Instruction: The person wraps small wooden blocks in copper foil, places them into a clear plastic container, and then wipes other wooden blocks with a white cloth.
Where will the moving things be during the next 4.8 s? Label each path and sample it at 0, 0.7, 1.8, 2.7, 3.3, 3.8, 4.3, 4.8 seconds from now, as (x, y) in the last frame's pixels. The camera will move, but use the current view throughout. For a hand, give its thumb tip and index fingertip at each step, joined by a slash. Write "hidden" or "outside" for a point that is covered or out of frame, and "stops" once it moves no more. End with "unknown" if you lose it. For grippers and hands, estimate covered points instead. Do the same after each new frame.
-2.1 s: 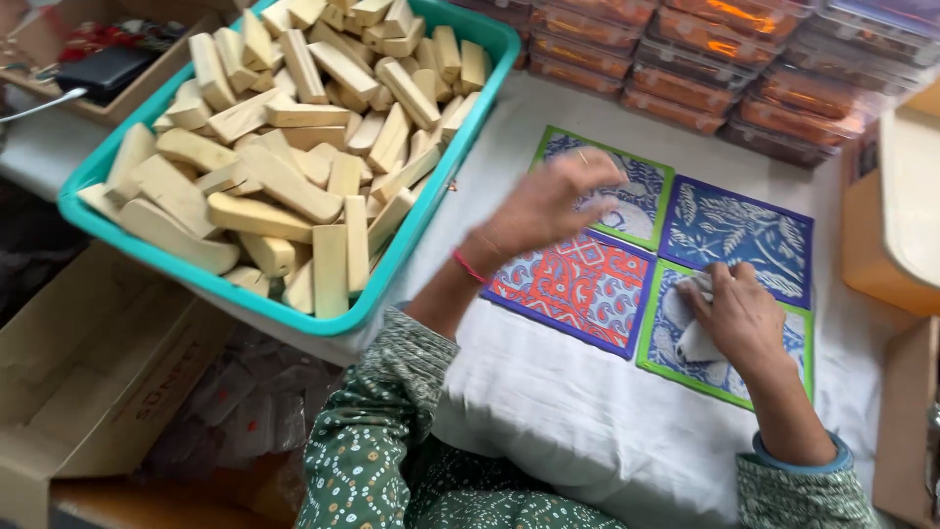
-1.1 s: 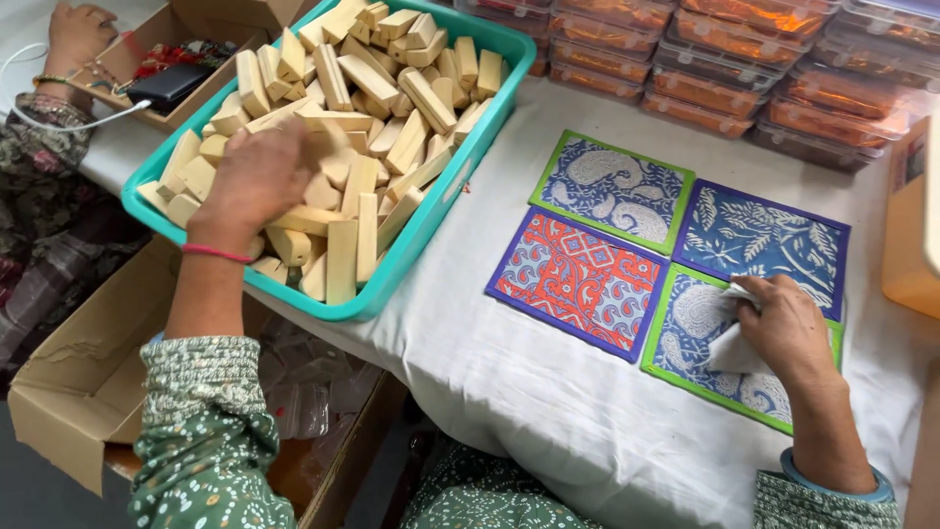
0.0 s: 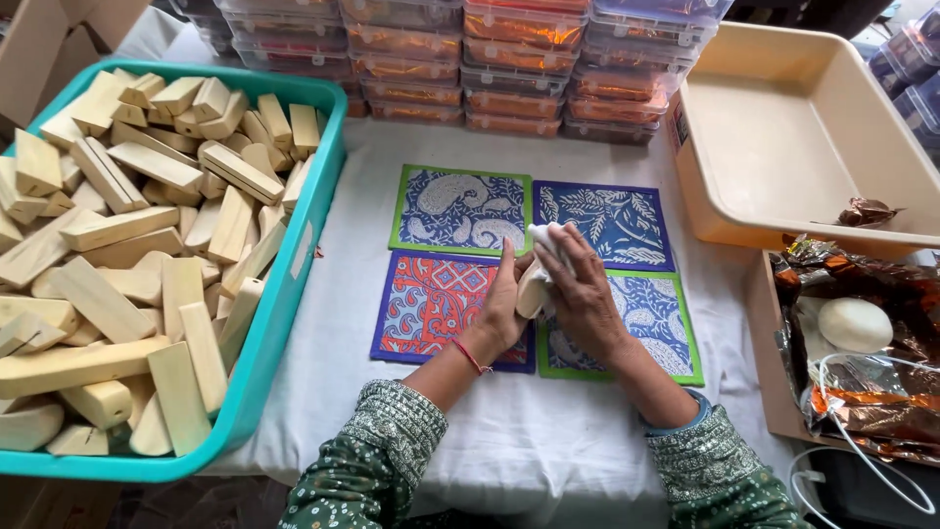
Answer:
white cloth: (545, 242) (556, 229) (528, 276) (603, 248) (533, 300) (576, 264) (529, 207) (550, 224)
curved pale wooden block: (535, 282) (540, 247) (539, 243) (574, 268) (540, 241) (527, 249) (536, 260) (538, 273)
left hand: (504, 241)/(553, 244) (547, 282)/(529, 214) (502, 239)/(541, 239) (555, 257)/(570, 288) (520, 238)/(559, 257) (509, 230)/(540, 244) (525, 235)/(551, 247) (553, 258)/(553, 258)
right hand: (546, 290)/(535, 252) (568, 243)/(551, 216) (544, 284)/(528, 257) (625, 229)/(604, 227) (527, 285)/(556, 233) (577, 243)/(577, 227) (536, 230)/(532, 200) (564, 220)/(555, 229)

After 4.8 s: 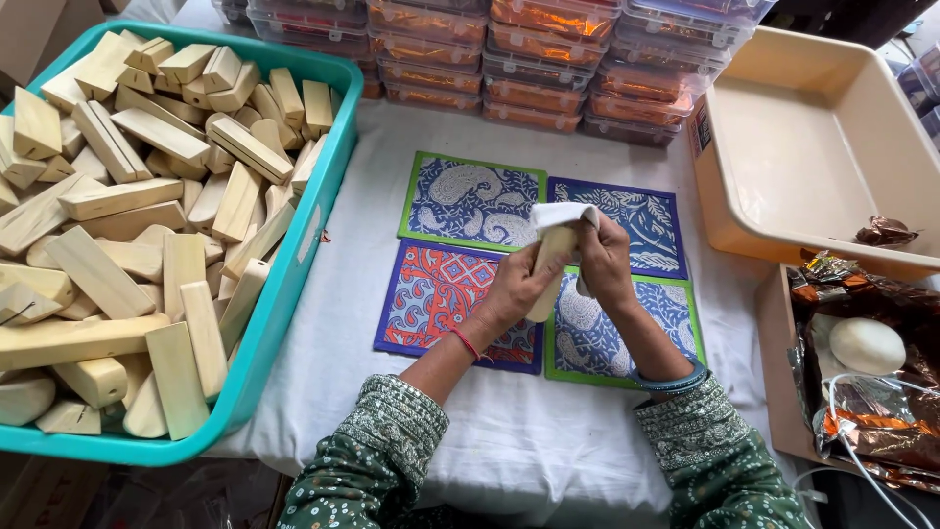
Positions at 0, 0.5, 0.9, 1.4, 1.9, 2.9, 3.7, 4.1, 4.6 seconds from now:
white cloth: (562, 220) (495, 251) (568, 239) (518, 249) (608, 204) (607, 232) (566, 241) (588, 258) (502, 262)
curved pale wooden block: (549, 270) (498, 220) (548, 283) (499, 229) (576, 246) (567, 234) (550, 296) (567, 265) (505, 224)
left hand: (564, 256)/(562, 255) (478, 206)/(513, 219) (551, 253)/(565, 268) (488, 219)/(500, 219) (555, 255)/(570, 245) (532, 237)/(525, 226) (568, 269)/(573, 264) (567, 265)/(567, 243) (480, 223)/(509, 225)
right hand: (577, 218)/(566, 226) (515, 284)/(516, 240) (572, 235)/(564, 234) (518, 273)/(528, 237) (609, 220)/(617, 201) (621, 214)/(615, 219) (561, 247)/(561, 248) (596, 222)/(582, 224) (516, 293)/(505, 270)

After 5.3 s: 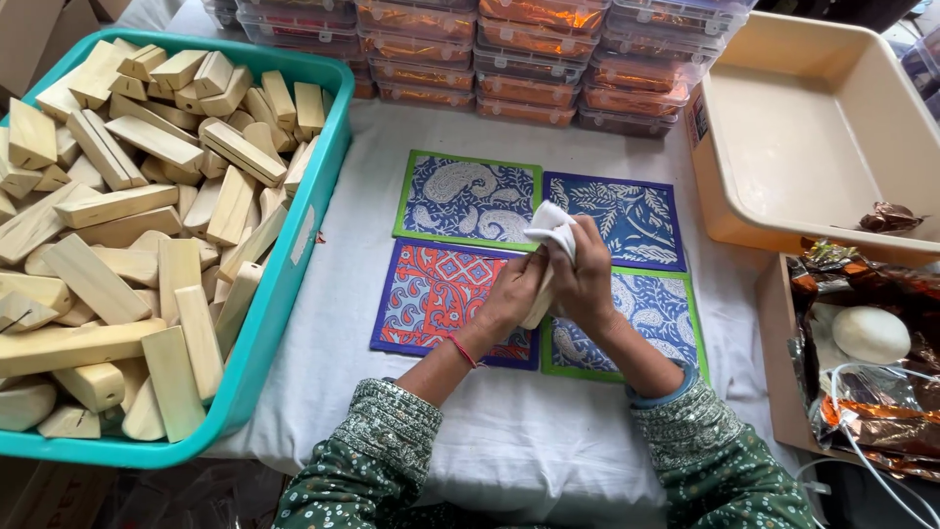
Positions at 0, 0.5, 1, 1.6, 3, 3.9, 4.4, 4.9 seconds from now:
white cloth: (551, 229) (516, 241) (593, 237) (594, 194) (596, 232) (553, 241) (604, 274) (534, 234)
curved pale wooden block: (540, 289) (500, 236) (566, 237) (569, 235) (421, 247) stops
rounded pale wooden block: (198, 341) (198, 341) (198, 341) (198, 341) (198, 341) (183, 311) (450, 215) (540, 219)
left hand: (542, 249)/(558, 258) (478, 230)/(495, 218) (522, 226)/(526, 220) (561, 257)/(549, 258) (411, 210)/(382, 200) (199, 297)/(156, 292) (435, 186)/(451, 198) (521, 211)/(545, 209)
right hand: (553, 241)/(551, 231) (511, 284)/(520, 244) (604, 223)/(592, 218) (590, 229)/(605, 194) (604, 214)/(611, 220) (529, 249)/(542, 210) (600, 278)/(574, 254) (534, 257)/(530, 221)

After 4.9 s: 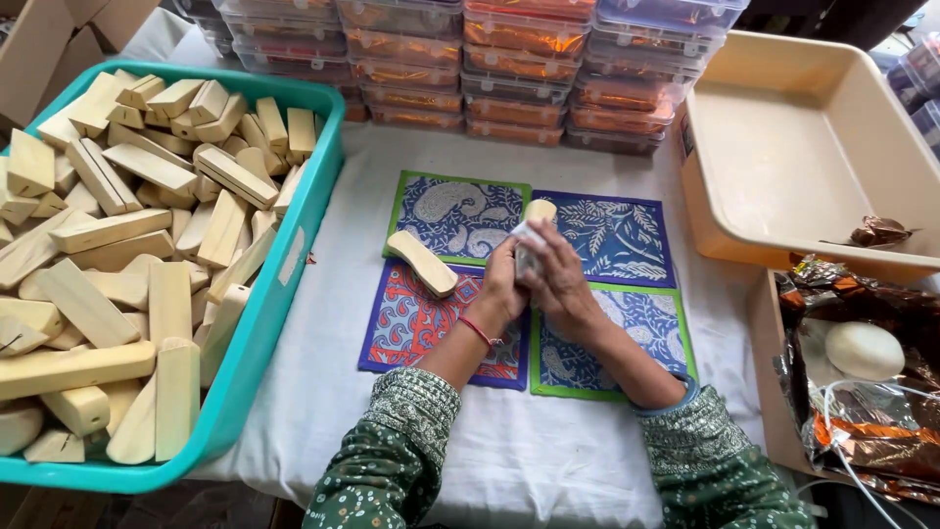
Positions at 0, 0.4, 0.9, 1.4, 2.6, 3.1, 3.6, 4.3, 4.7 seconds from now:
white cloth: (527, 250) (553, 228) (527, 254) (555, 247) (549, 261) (564, 264) (518, 251) (524, 241) (557, 255)
rounded pale wooden block: (535, 235) (543, 269) (547, 241) (568, 251) (529, 239) (512, 244) (535, 265) (536, 262) (556, 270)
left hand: (516, 228)/(540, 225) (531, 237)/(554, 240) (489, 224)/(554, 235) (528, 236)/(539, 229) (535, 226)/(526, 219) (485, 214)/(512, 212) (526, 237)/(550, 237) (496, 224)/(543, 228) (584, 271)/(556, 277)
right hand: (528, 273)/(523, 237) (551, 251)/(545, 223) (528, 281)/(515, 256) (532, 264)/(532, 248) (534, 267)/(547, 225) (571, 252)/(561, 250) (531, 273)/(527, 246) (527, 273)/(520, 256) (555, 247)/(561, 237)

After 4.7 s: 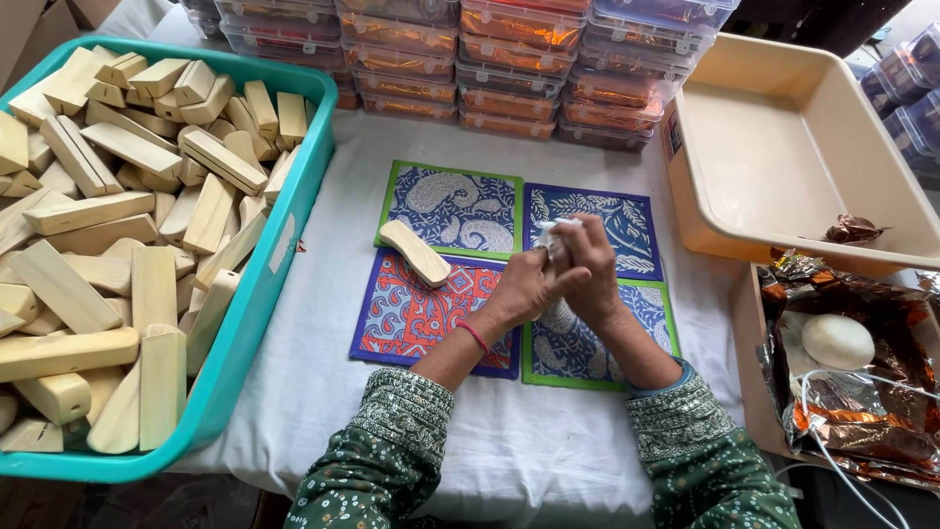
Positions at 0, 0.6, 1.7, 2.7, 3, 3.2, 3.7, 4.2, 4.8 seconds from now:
white cloth: (554, 250) (527, 262) (545, 238) (588, 211) (545, 223) (568, 213) (573, 232) (566, 221) (582, 226)
rounded pale wooden block: (552, 264) (508, 233) (549, 209) (549, 233) (563, 217) (556, 214) (524, 227) (548, 267) (554, 268)
left hand: (581, 265)/(552, 272) (502, 212)/(515, 208) (526, 230)/(538, 239) (552, 246)/(541, 235) (527, 226)/(539, 224) (521, 220)/(537, 224) (496, 210)/(502, 207) (536, 234)/(559, 242) (551, 238)/(566, 260)
right hand: (552, 241)/(557, 231) (519, 271)/(527, 249) (553, 246)/(556, 233) (595, 220)/(593, 205) (547, 252)/(546, 218) (575, 238)/(573, 206) (559, 245)/(571, 229) (558, 232)/(563, 217) (587, 222)/(585, 224)

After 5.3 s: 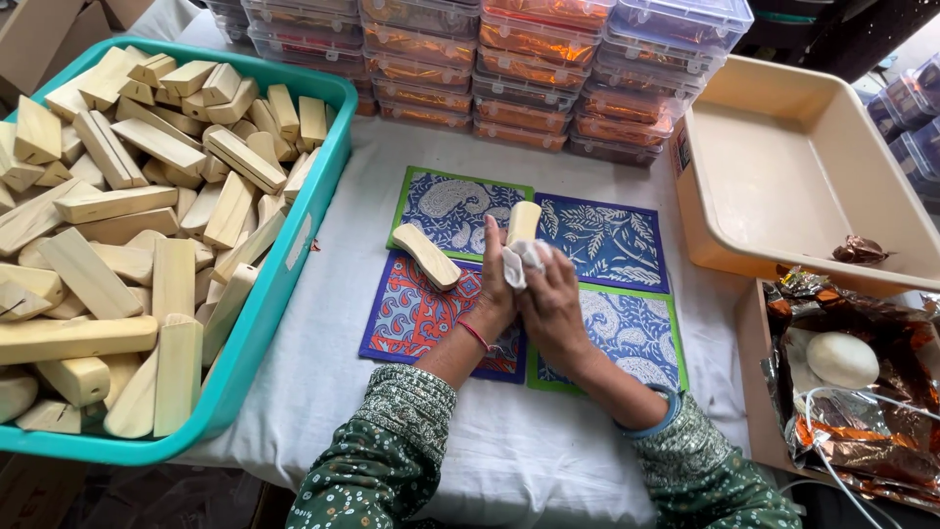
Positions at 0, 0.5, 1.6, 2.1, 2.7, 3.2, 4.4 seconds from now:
white cloth: (521, 262) (584, 231) (572, 247) (592, 242) (567, 269) (602, 242) (556, 254)
rounded pale wooden block: (521, 240) (556, 280) (516, 243) (557, 285) (554, 247) (545, 236) (484, 207)
left hand: (485, 220)/(530, 226) (558, 246)/(569, 274) (496, 216)/(514, 211) (563, 248)/(571, 225) (559, 244)/(543, 205) (515, 217)/(505, 213) (469, 185)/(462, 180)
right hand: (520, 287)/(521, 256) (585, 230)/(585, 227) (564, 258)/(567, 228) (572, 254)/(569, 230) (580, 254)/(557, 249) (591, 247)/(589, 233) (550, 264)/(552, 275)

